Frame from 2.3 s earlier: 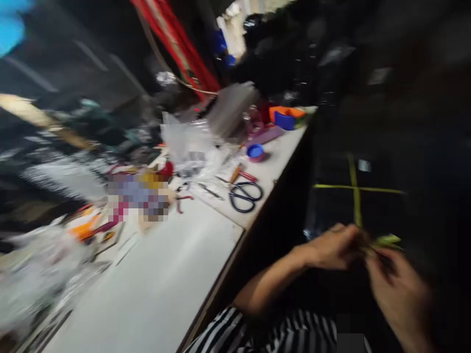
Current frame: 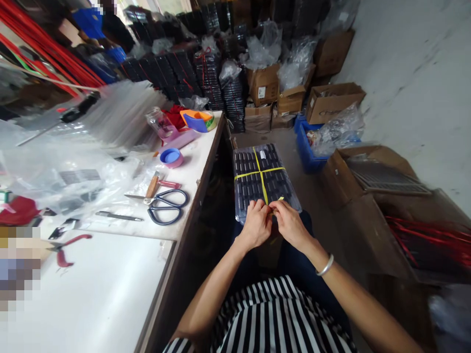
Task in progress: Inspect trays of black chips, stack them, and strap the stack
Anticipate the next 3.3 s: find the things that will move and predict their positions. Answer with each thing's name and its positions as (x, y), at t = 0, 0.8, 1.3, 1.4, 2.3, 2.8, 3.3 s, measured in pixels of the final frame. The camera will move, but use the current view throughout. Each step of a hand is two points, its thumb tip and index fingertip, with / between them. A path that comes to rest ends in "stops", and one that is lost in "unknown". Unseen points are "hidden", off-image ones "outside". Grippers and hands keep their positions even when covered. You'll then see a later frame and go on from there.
left hand: (268, 215)/(271, 216) (265, 213)/(265, 218) (264, 219)/(268, 224) (264, 216)/(267, 220) (270, 218)/(265, 220) (267, 220)/(267, 225) (267, 219)/(268, 221)
right hand: (277, 212)/(269, 210) (273, 206)/(263, 206) (276, 201)/(269, 204) stops

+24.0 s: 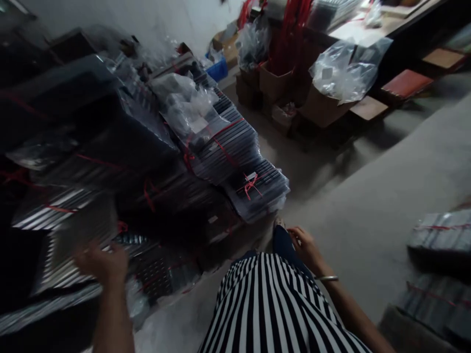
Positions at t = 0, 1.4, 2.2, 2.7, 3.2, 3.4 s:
left hand: (125, 243)/(110, 223) (224, 129)/(215, 122) stops
right hand: (292, 234)/(286, 234) (250, 186)/(250, 182) (250, 189)/(253, 185) stops

